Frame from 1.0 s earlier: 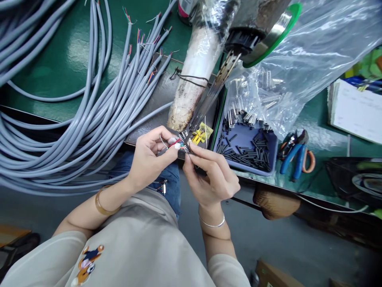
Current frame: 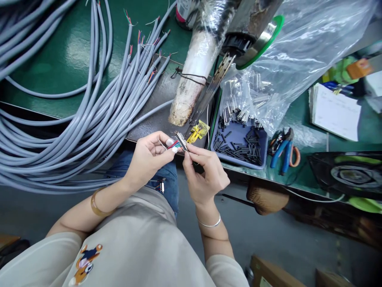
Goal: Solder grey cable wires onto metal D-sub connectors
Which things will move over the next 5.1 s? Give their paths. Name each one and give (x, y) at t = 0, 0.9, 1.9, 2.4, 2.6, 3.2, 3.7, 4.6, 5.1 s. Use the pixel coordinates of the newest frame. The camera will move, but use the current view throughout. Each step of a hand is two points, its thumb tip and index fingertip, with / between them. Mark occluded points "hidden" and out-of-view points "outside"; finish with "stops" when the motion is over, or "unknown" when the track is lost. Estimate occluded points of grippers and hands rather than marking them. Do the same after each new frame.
grey cable with coloured wire ends: (169, 147) (170, 138) (171, 138) (171, 138) (171, 144) (161, 163) (161, 159) (162, 160) (159, 165)
metal D-sub connector: (182, 142) (185, 135) (184, 137) (185, 138) (185, 143) (184, 157) (178, 152) (182, 156) (181, 152)
thin solder wire: (208, 134) (207, 128) (205, 125) (209, 128) (211, 130) (208, 151) (215, 155) (231, 166) (208, 144)
left hand: (185, 151)/(173, 149) (187, 141)/(173, 140) (188, 144)/(173, 141) (185, 145)/(173, 140) (181, 152)/(173, 147) (177, 162)/(169, 157) (177, 166)/(168, 160) (173, 166)/(169, 161) (173, 170)/(172, 163)
right hand: (186, 153)/(185, 156) (185, 147)/(184, 148) (187, 149)/(188, 150) (186, 150)/(187, 156) (195, 151)/(197, 153) (184, 167)/(184, 173) unknown

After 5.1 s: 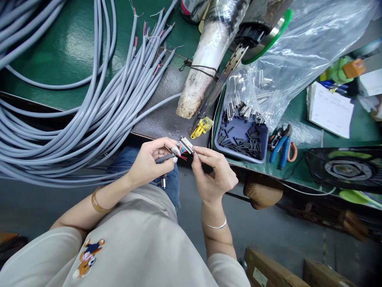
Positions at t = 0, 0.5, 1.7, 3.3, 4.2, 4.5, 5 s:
grey cable with coloured wire ends: (165, 158) (168, 155) (171, 138) (169, 150) (164, 165) (165, 171) (169, 212)
metal D-sub connector: (187, 145) (187, 144) (193, 129) (188, 142) (191, 160) (187, 166) (194, 223)
thin solder wire: (214, 137) (211, 136) (214, 127) (212, 133) (212, 146) (211, 150) (215, 146)
left hand: (179, 163)/(178, 156) (184, 157)/(177, 154) (188, 134)/(180, 136) (184, 152)/(180, 151) (178, 166)/(175, 168) (176, 176)/(175, 173) (174, 219)/(174, 214)
right hand: (194, 155)/(194, 158) (193, 155)/(193, 157) (195, 144)/(197, 148) (195, 151)/(194, 153) unknown

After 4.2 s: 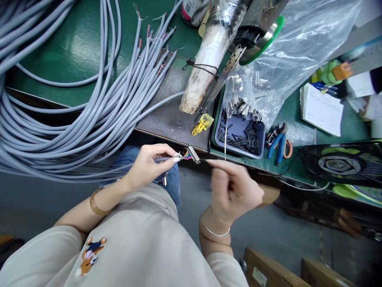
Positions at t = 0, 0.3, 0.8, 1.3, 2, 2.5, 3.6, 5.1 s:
grey cable with coloured wire ends: (167, 159) (168, 165) (172, 200) (177, 155) (176, 156) (175, 154) (168, 146) (170, 134)
metal D-sub connector: (193, 154) (190, 159) (197, 210) (195, 158) (193, 160) (193, 152) (187, 135) (191, 127)
thin solder wire: (213, 140) (213, 144) (216, 140) (220, 135) (214, 133) (215, 135) (211, 130) (212, 120)
small black heat-shrink sleeve: hidden hidden (229, 123) (204, 150) (190, 154) (188, 149) hidden hidden
left hand: (181, 160)/(179, 162) (180, 169)/(179, 167) (179, 208)/(178, 205) (192, 159)/(184, 156) (189, 163)/(182, 159) (188, 152)/(182, 153) (187, 144)/(183, 145) (186, 131)/(185, 134)

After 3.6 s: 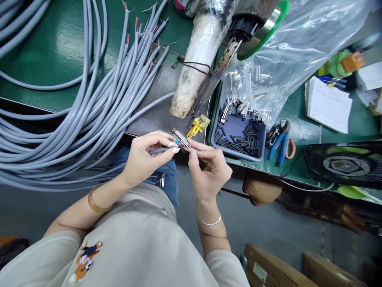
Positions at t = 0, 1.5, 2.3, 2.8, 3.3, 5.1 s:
grey cable with coloured wire ends: (161, 150) (162, 139) (162, 143) (164, 146) (164, 155) (120, 178)
metal D-sub connector: (181, 139) (184, 131) (183, 133) (183, 136) (183, 143) (140, 173)
thin solder wire: (205, 134) (206, 123) (203, 124) (204, 127) (204, 133) hidden
left hand: (179, 150)/(175, 150) (178, 135)/(177, 139) (178, 138)/(178, 142) (178, 142)/(179, 145) (178, 153)/(179, 153) (140, 106)/(131, 105)
right hand: (190, 152)/(191, 155) (192, 143)/(196, 147) (189, 142)/(192, 146) (188, 145)/(190, 147) (188, 152)/(190, 155) unknown

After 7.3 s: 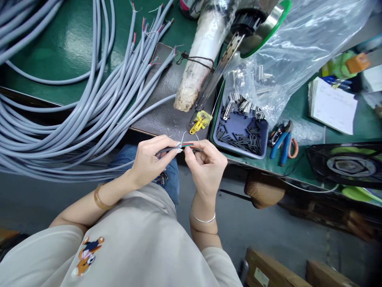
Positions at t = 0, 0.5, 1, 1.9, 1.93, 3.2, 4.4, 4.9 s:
thin solder wire: (197, 137) (209, 134) (210, 132) (198, 136) (198, 136) (202, 132) (191, 140) (192, 139)
left hand: (181, 150)/(181, 150) (181, 147)/(178, 145) (181, 149)/(176, 148) (180, 150)/(181, 150) (180, 150)/(181, 150) (190, 152)/(181, 147) (184, 149)/(178, 145) (185, 150)/(185, 149)
right hand: (188, 147)/(184, 147) (194, 148)/(193, 141) (189, 150)/(184, 144) (186, 145)/(185, 148) (186, 145)/(185, 147) (187, 147)/(185, 147) (186, 147)/(184, 149) (185, 148)/(184, 151)

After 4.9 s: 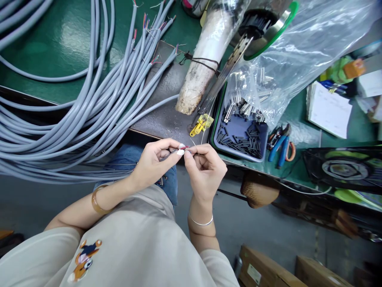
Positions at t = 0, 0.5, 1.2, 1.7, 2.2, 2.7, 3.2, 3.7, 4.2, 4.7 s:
thin solder wire: (193, 142) (215, 133) (203, 138) (204, 138) (206, 139) (217, 138) (206, 144) (215, 151) (210, 146) (202, 141)
grey cable with coloured wire ends: (174, 150) (172, 157) (171, 150) (172, 152) (172, 157) (172, 155) (144, 163) (155, 153) (165, 155) (170, 160)
left hand: (186, 153)/(185, 151) (187, 156)/(181, 160) (184, 152)/(177, 152) (187, 154)/(177, 155) (184, 164)/(177, 162) (183, 160)/(175, 158) (144, 164)/(141, 164) (160, 156)/(155, 155) (175, 158)/(169, 157) (184, 168)/(174, 165)
right hand: (186, 151)/(184, 154) (211, 146)/(202, 156) (192, 151)/(185, 151) (184, 156)/(181, 154) (185, 160)/(182, 147) (211, 154)/(205, 157) (195, 160)/(200, 158) (193, 171)/(190, 167) (176, 162)/(174, 162) (179, 158)/(176, 155)

